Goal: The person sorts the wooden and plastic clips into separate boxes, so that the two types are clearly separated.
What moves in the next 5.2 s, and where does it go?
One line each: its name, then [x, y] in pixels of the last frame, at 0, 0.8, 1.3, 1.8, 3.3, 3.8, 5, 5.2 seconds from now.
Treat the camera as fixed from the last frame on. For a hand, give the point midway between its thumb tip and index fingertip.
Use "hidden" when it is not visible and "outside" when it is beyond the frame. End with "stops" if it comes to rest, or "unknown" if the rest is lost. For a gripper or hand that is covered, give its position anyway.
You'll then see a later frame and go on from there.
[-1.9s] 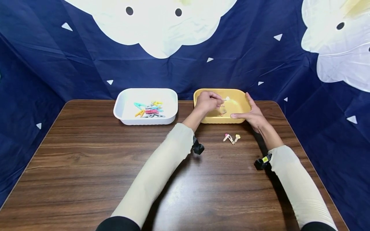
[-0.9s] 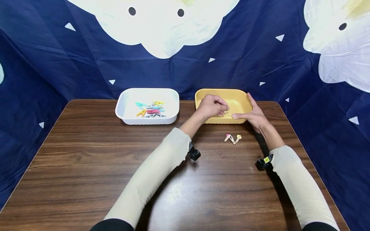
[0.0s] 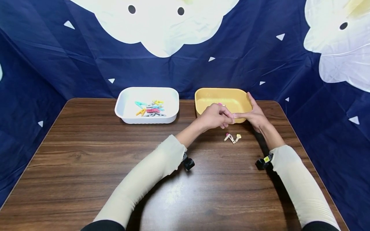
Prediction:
wooden clip with pink decoration: [227, 137] [227, 137] [227, 137] [228, 137] [231, 122] [230, 109] [222, 109] [221, 110]
left hand: [229, 122] [225, 139] [222, 142] [221, 141] [223, 125] [222, 112] [220, 99] [220, 100]

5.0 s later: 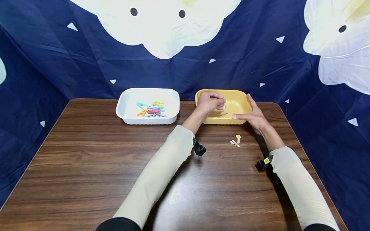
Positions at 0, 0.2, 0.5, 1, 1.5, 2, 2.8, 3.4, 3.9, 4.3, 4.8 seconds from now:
left hand: [221, 100] [220, 101] [222, 104] [228, 110] [229, 120] [229, 134] [230, 141] stops

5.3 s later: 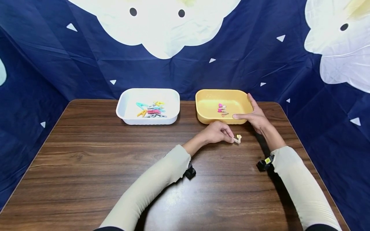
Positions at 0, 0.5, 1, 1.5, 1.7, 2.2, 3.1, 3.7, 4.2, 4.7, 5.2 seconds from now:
wooden clip with white decoration: [236, 140] [236, 134] [236, 121] [234, 109] [234, 105] [232, 103] [231, 102] hidden hidden hidden [225, 115]
left hand: [229, 140] [229, 134] [229, 122] [228, 109] [227, 107] [225, 105] [225, 104] [226, 102] [231, 109] [236, 125] [235, 140]

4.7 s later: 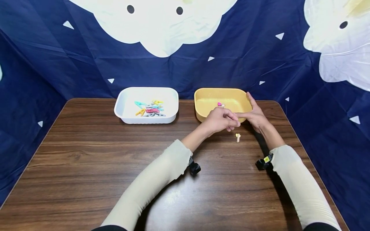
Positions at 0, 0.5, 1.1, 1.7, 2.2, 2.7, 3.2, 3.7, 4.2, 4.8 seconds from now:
wooden clip with yellow decoration: [238, 137] [238, 137] [239, 138] [238, 137] [240, 136] [241, 139] [240, 138] [238, 128] [235, 116] [231, 107]
left hand: [235, 124] [234, 139] [234, 142] [235, 143] [234, 141] [234, 141] [232, 139] [230, 129] [226, 118] [223, 108]

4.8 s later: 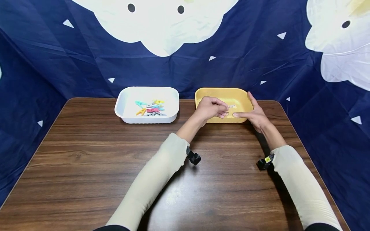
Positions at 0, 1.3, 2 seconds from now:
wooden clip with yellow decoration: [232, 107] [214, 106] [214, 106]
left hand: [224, 108] [214, 98] [213, 97]

